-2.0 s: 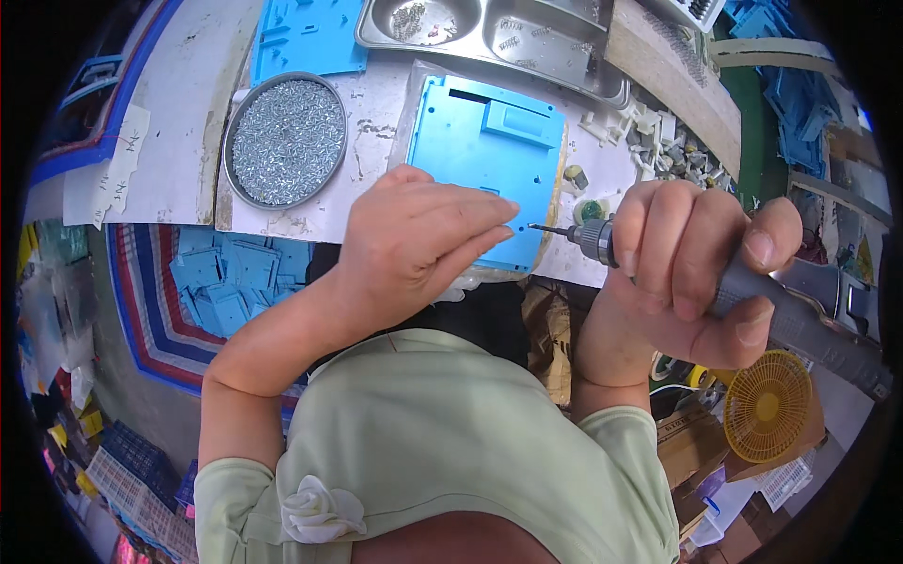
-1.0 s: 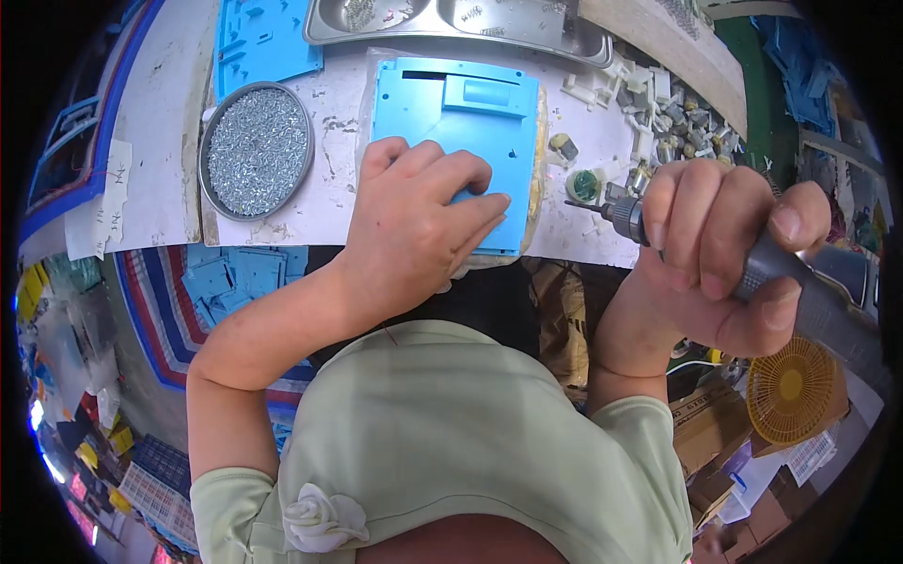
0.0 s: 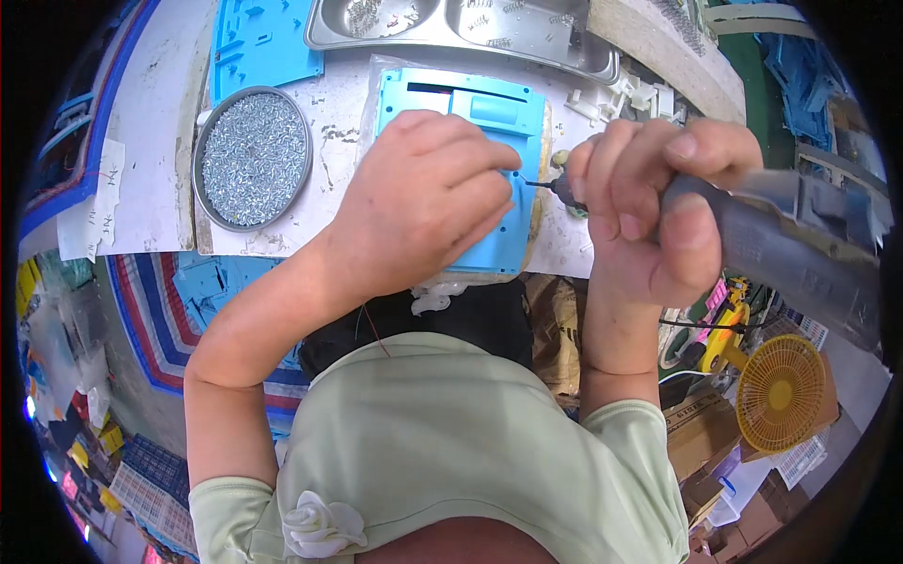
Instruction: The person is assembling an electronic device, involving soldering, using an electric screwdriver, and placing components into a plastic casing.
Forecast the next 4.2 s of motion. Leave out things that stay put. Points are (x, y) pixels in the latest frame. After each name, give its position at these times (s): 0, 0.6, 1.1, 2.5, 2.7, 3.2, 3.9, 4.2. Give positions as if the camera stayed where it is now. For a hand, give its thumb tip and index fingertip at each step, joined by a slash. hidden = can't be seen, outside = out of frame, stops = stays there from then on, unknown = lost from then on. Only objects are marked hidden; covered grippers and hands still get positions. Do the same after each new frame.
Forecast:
gray electric screwdriver: (741, 233) (746, 201) (750, 355) (718, 369) (671, 374) (725, 278) (773, 170) (720, 234)
left hand: (489, 205)/(494, 191) (484, 218)/(487, 209) (483, 251)/(492, 235) (450, 239)/(451, 226) (449, 243)/(457, 226) (450, 247)/(462, 230) (451, 243)/(463, 224) (454, 239)/(459, 222)
right hand: (700, 217)/(674, 116) (710, 189)/(684, 87) (720, 423)/(757, 315) (580, 374)/(615, 305) (518, 344)/(565, 281) (540, 225)/(580, 207) (690, 160)/(680, 94) (555, 217)/(577, 181)

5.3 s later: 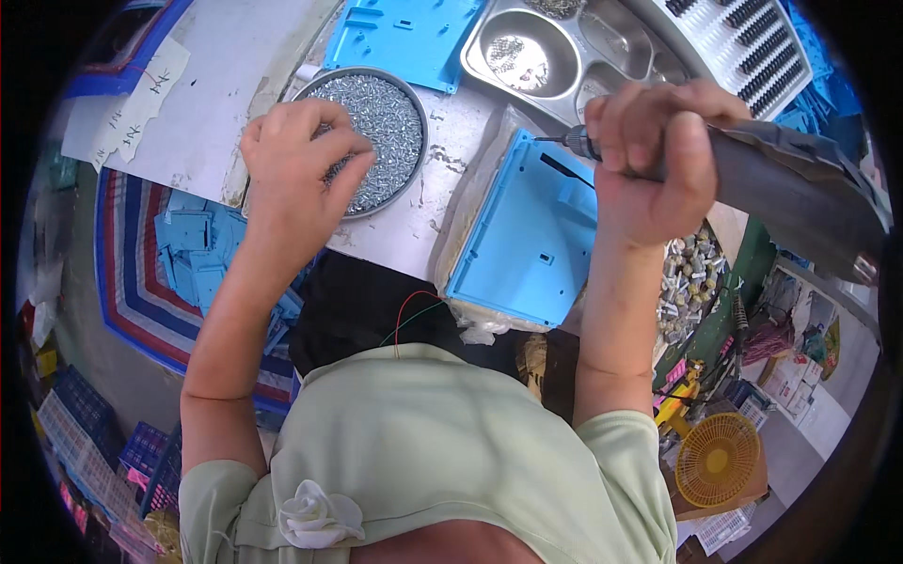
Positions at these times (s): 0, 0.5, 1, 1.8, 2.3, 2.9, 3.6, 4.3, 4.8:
gray electric screwdriver: (741, 176) (726, 144) (728, 177) (694, 317) (744, 317) (704, 368) (710, 345) (721, 345) (747, 381)
left hand: (361, 157)/(359, 143) (380, 169)/(367, 176) (451, 207)/(464, 199) (370, 153)/(367, 138) (404, 170)/(392, 161) (449, 294)/(460, 281) (493, 240)/(527, 227) (521, 261)/(556, 239) (533, 190)/(572, 149)
right hand: (699, 136)/(682, 89) (598, 92)/(616, 89) (614, 151)/(626, 108) (480, 304)/(528, 260) (675, 406)/(693, 318) (573, 469)/(598, 377) (601, 397)/(621, 331) (700, 336)/(707, 322) (742, 398)/(759, 362)

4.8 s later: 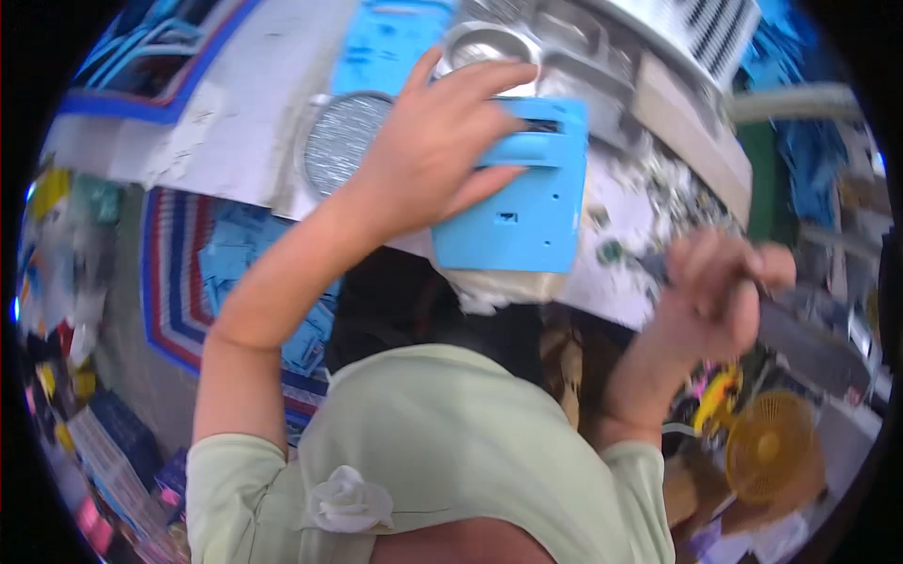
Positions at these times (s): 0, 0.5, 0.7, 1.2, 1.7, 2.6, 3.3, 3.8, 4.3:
gray electric screwdriver: (773, 321) (736, 216) (737, 222) (776, 271) (760, 97) stops
closed blue plastic casing: (511, 186) (274, 321) hidden hidden hidden hidden hidden hidden hidden
open blue casing with circuit board and wires: hidden hidden hidden hidden outside (518, 202) stops
left hand: (500, 160)/(516, 114) (240, 295)/(234, 303) (240, 84)/(230, 71) outside (338, 4)/outside (478, 282)/(501, 260) (511, 303)/(533, 289) (440, 298)/(452, 285) (496, 314)/(513, 299)
right hand: (743, 294)/(753, 254) (701, 194)/(692, 163) (703, 186)/(694, 162) (748, 213)/(747, 192) (476, 246)/(523, 146) (563, 196)/(569, 185) (559, 209)/(545, 202) (542, 275)/(536, 239) (537, 321)/(542, 266)

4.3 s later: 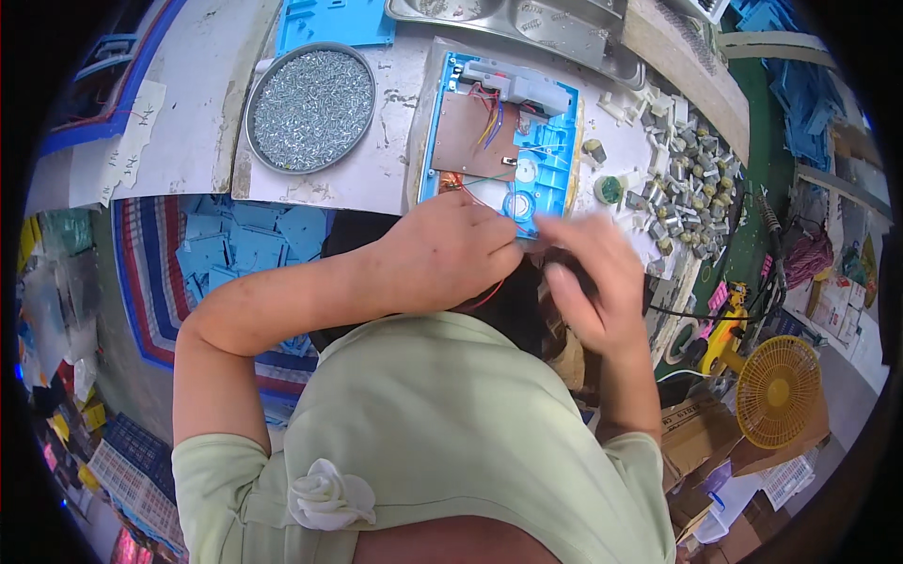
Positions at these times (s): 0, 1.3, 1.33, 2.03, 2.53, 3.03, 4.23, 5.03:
small black wheel: hidden hidden hidden hidden (580, 190) (517, 210) stops
small metal coil spring: hidden hidden hidden hidden hidden hidden (569, 26) (561, 42)
left hand: (492, 271)/(510, 252) (410, 244)/(411, 222) (413, 240)/(414, 218) (414, 249)/(423, 229) (411, 240)/(422, 219) (411, 238)/(422, 216) (560, 27)/(566, 19) (559, 24)/(565, 23)
right hand: (541, 277)/(543, 214) (421, 240)/(432, 218) (425, 243)/(435, 218) unknown

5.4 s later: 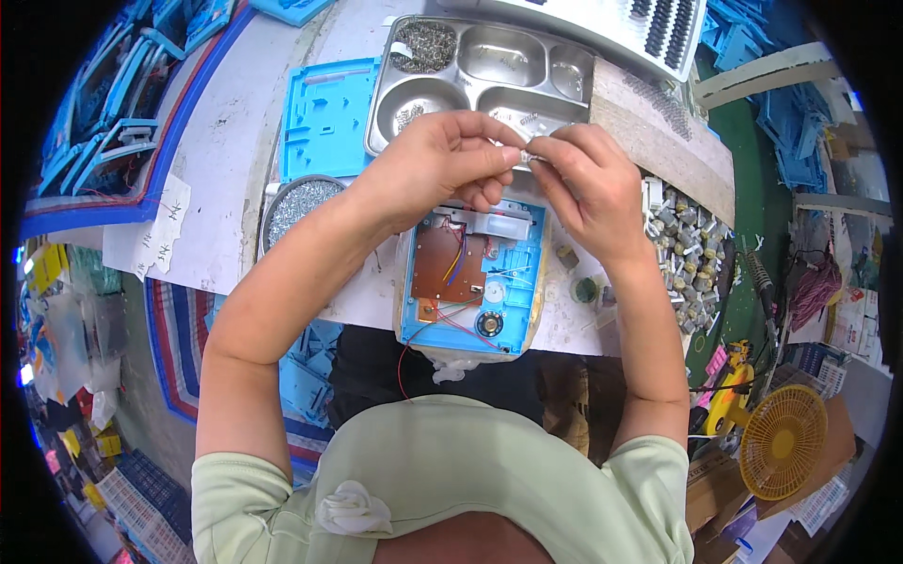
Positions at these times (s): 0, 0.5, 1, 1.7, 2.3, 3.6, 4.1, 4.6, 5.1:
white plastic lever piece: hidden (535, 181) (540, 152) (536, 164) (530, 220) (570, 212) (514, 357) (521, 376) (618, 346)
small metal coil spring: (525, 154) (524, 165) (523, 179) (523, 186) (508, 186) (468, 240) (484, 352) (497, 363) (607, 334)
left hand: (514, 154)/(520, 145) (516, 169)/(512, 167) (514, 175)/(512, 197) (506, 177)/(506, 202) (500, 190)/(504, 174) (452, 250)/(468, 243) (467, 359)/(477, 358) (486, 377)/(491, 376) (511, 281)/(507, 264)
right hand: (533, 166)/(536, 151) (534, 167)/(538, 182) (531, 178)/(540, 163) (531, 195)/(540, 175) (522, 174)/(525, 207) (559, 239)/(554, 211) (515, 375)/(503, 358) (516, 396)/(499, 375) (628, 372)/(598, 323)

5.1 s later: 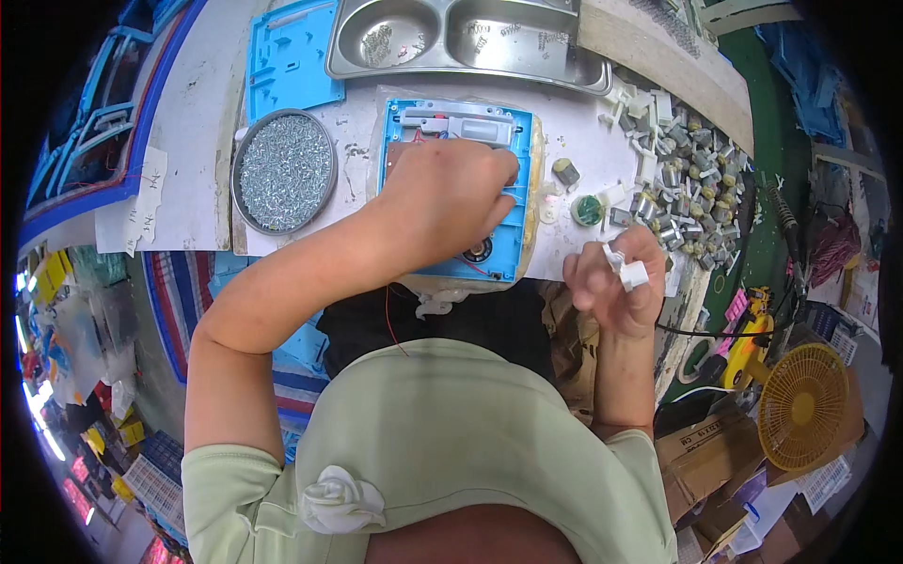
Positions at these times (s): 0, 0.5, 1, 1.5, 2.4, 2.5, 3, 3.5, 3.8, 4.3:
white plastic lever piece: (628, 271) (569, 223) (501, 215) (486, 209) (492, 212) stops
small metal coil spring: (615, 257) (534, 214) (470, 208) hidden hidden hidden hidden hidden hidden hidden
gray cylindrical button piece: hidden hidden hidden hidden (630, 176) (567, 189) (613, 265) (645, 227) (655, 229) (621, 208)
tiny metal spring: hidden hidden hidden hidden hidden hidden hidden hidden outside (643, 80)
left hand: (501, 201)/(495, 183) (493, 193)/(495, 181) (457, 191)/(454, 185) (458, 195)/(456, 188) (532, 258)/(532, 198) (556, 242)/(560, 199) (600, 234)/(611, 206) outside outside (626, 107)/(628, 99)
right hand: (642, 304)/(604, 244) (574, 253)/(584, 209) (534, 236)/(523, 210) (511, 228)/(505, 206) (637, 190)/(640, 170) (568, 213)/(572, 187) (626, 273)/(631, 267) (657, 251)/(650, 190) (656, 259)/(650, 196) (620, 230)/(624, 189)

